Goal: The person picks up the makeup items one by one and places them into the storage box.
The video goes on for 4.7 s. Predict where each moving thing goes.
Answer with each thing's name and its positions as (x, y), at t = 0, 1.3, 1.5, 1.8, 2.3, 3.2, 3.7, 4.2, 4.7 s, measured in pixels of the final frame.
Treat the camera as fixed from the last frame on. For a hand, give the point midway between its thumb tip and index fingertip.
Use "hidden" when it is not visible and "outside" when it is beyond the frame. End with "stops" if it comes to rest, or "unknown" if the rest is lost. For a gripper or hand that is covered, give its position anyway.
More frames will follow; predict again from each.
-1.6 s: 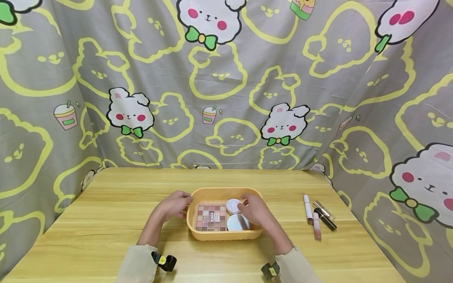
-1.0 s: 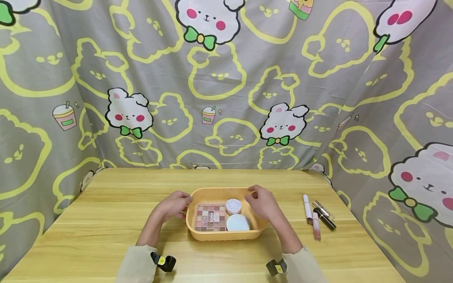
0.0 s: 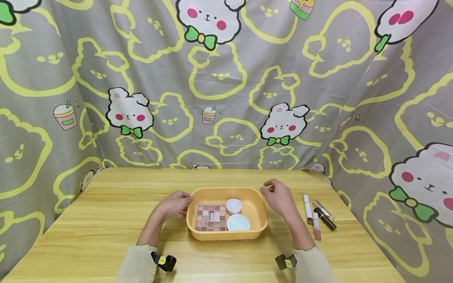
right hand: (264, 187) (288, 184) (292, 184) (299, 187) (304, 193) (309, 201) (309, 204) (308, 208) (305, 210)

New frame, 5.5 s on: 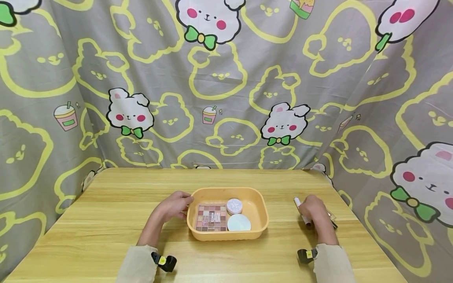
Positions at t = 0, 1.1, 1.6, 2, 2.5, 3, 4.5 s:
white makeup tube with dark end: (302, 211) (299, 211) (298, 212) (298, 212) (297, 207) (297, 204) (283, 193)
right hand: (305, 212) (303, 214) (302, 214) (301, 215) (301, 210) (299, 205) (285, 193)

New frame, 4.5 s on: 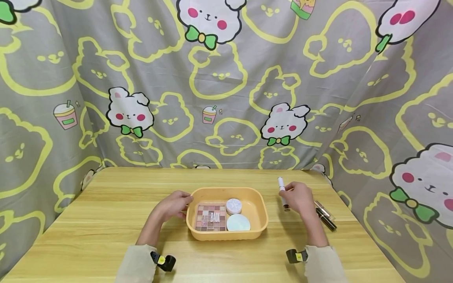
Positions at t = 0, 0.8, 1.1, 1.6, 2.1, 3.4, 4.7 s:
white makeup tube with dark end: (283, 193) (275, 193) (270, 193) (259, 196) (249, 201) (246, 206) (246, 211)
right hand: (285, 193) (276, 192) (271, 193) (259, 196) (248, 202) (247, 211) (248, 217)

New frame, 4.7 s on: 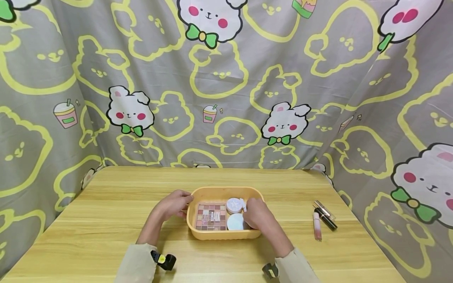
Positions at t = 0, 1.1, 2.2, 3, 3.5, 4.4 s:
right hand: (249, 217) (244, 206) (256, 194) (269, 191) (277, 191) (297, 194)

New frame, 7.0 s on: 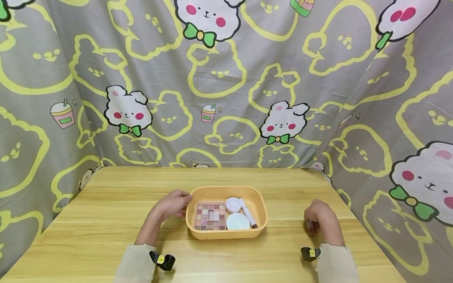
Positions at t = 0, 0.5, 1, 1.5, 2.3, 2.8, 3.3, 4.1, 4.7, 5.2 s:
pink lip gloss tube: hidden hidden hidden hidden (309, 218) (307, 214) (302, 209) (287, 202) (279, 199) (273, 198)
right hand: (314, 222) (312, 224) (311, 224) (312, 224) (311, 222) (309, 218) (303, 212) (287, 201) (278, 196) (272, 195)

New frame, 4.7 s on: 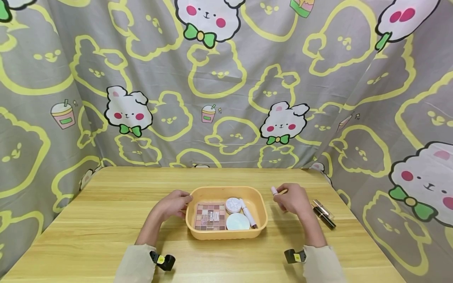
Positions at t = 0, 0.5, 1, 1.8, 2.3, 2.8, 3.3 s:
pink lip gloss tube: (279, 199) (273, 198) (265, 199) (251, 201) (249, 204) stops
right hand: (278, 197) (272, 195) (262, 195) (249, 200) stops

